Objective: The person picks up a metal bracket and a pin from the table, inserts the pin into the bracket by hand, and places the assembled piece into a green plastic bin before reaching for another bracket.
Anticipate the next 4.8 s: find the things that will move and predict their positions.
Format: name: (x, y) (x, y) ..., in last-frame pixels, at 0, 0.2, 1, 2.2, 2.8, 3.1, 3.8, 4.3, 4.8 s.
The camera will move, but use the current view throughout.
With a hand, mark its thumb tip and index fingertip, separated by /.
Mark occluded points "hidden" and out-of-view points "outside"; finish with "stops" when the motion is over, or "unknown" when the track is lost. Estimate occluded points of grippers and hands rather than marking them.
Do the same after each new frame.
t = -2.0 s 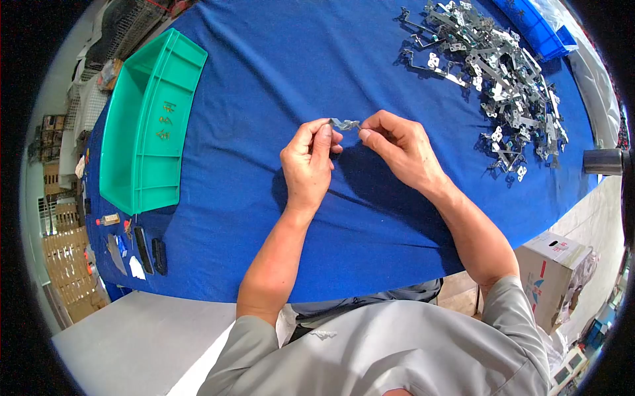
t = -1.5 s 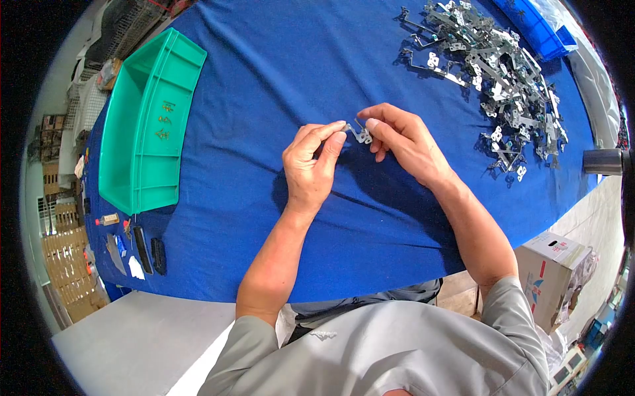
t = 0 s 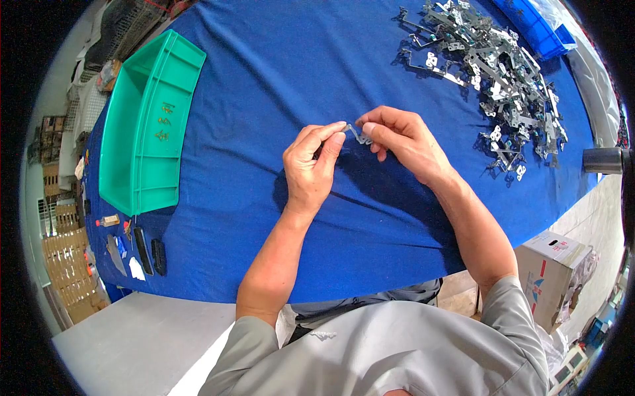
bent metal bracket: (354, 133) (358, 137) (346, 125) (343, 123) (359, 136) (340, 122) (354, 131) (341, 122) (342, 123)
thin metal pin: (360, 125) (370, 114) (362, 126) (361, 125) (371, 131) (358, 125) stops
left hand: (343, 134)/(342, 124) (342, 134)/(344, 127) (334, 131)/(335, 123) (330, 128)/(332, 121) (344, 136)/(347, 128) (327, 127)/(331, 121) (343, 134)/(342, 124) (328, 127)/(332, 121) (329, 127)/(332, 120)

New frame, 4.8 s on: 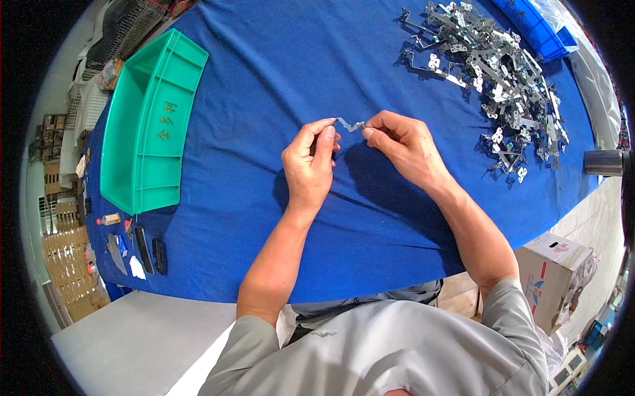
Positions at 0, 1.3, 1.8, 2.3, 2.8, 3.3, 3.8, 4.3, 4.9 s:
bent metal bracket: (344, 124) (345, 124) (359, 132) (374, 147) (347, 124) (348, 124) (345, 121) (355, 129) (343, 122)
thin metal pin: (364, 125) (364, 125) (364, 128) (376, 111) (362, 126) stops
left hand: (331, 128)/(334, 121) (330, 129)/(334, 121) (344, 135)/(346, 125) (353, 139)/(359, 131) (335, 132)/(338, 125) (333, 131)/(336, 121) (336, 130)/(335, 120) (344, 136)/(345, 126) (330, 129)/(333, 122)
right hand: (368, 131)/(369, 135) (367, 132)/(369, 135) (371, 127)/(363, 129) (377, 113)/(373, 123) (366, 132)/(365, 138) (366, 133)/(367, 135) (367, 131)/(369, 129) (370, 122)/(372, 120) (365, 134)/(367, 139)

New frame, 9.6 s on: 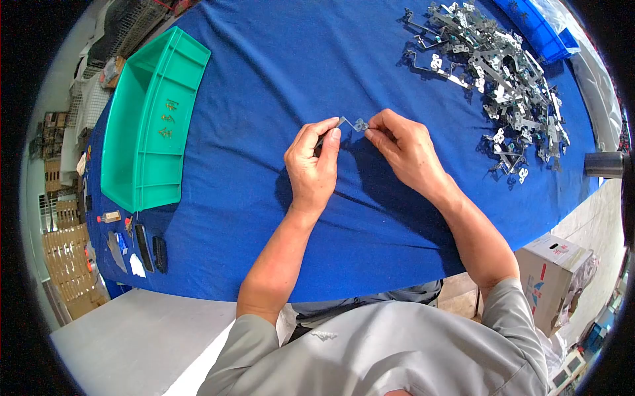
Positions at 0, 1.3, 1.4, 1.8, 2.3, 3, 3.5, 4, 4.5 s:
thin metal pin: (366, 127) (366, 126) (367, 126) (380, 108) (363, 125) (371, 119) (363, 124) (367, 127) (366, 121)
right hand: (372, 133)/(375, 130) (371, 133)/(374, 130) (369, 132)/(371, 128) (379, 117)/(378, 117) (368, 132)/(367, 132) (375, 122)/(376, 118) (367, 132)/(366, 132) (367, 134)/(370, 129) (371, 128)/(367, 130)

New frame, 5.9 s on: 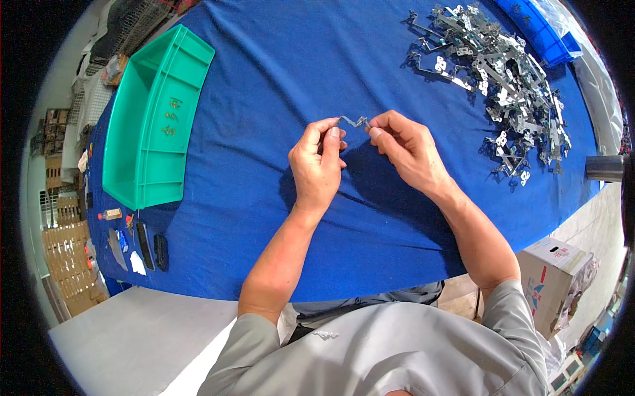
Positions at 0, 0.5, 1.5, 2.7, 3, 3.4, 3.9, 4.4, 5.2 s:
bent metal bracket: (348, 121) (353, 120) (350, 122) (346, 118) (349, 120) (358, 125) (369, 134) (355, 126) (326, 113)
thin metal pin: (367, 124) (370, 125) (367, 126) (371, 121) (370, 124) (374, 127) (375, 120) (321, 91) (354, 89)
left hand: (336, 129)/(338, 120) (339, 132)/(341, 121) (338, 130)/(340, 122) (335, 128)/(337, 121) (336, 129)/(338, 121) (339, 131)/(343, 123) (350, 136)/(355, 127) (337, 129)/(340, 123) (320, 122)/(324, 115)
right hand: (373, 132)/(371, 132) (374, 133)/(379, 131) (372, 133)/(370, 131) (376, 128)/(375, 129) (374, 130)/(374, 130) (378, 131)/(378, 129) (382, 120)/(377, 126) (384, 117)/(384, 120) (366, 94)/(371, 89)

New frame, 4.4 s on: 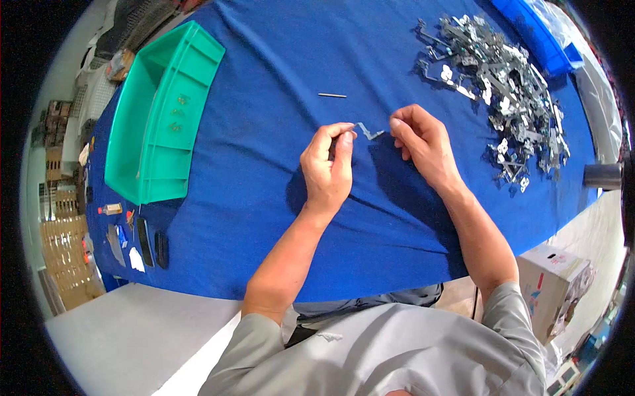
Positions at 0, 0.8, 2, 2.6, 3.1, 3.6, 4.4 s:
bent metal bracket: (364, 130) (336, 117) (379, 139) (360, 126) (364, 130) (371, 137) (391, 151)
thin metal pin: (332, 95) (364, 94) (392, 136) (402, 127) (391, 139) (395, 141) (410, 126)
left hand: (346, 132)/(350, 127) (330, 125)/(334, 118) (362, 145)/(365, 136) (350, 133)/(352, 126) (351, 135)/(354, 128) (354, 140)/(359, 130) (373, 148)/(376, 141)
right hand: (392, 123)/(391, 125) (375, 100)/(380, 95) (395, 141)/(390, 131) (398, 134)/(393, 136) (390, 145)/(388, 145) (395, 143)/(393, 136) (406, 124)/(402, 132)

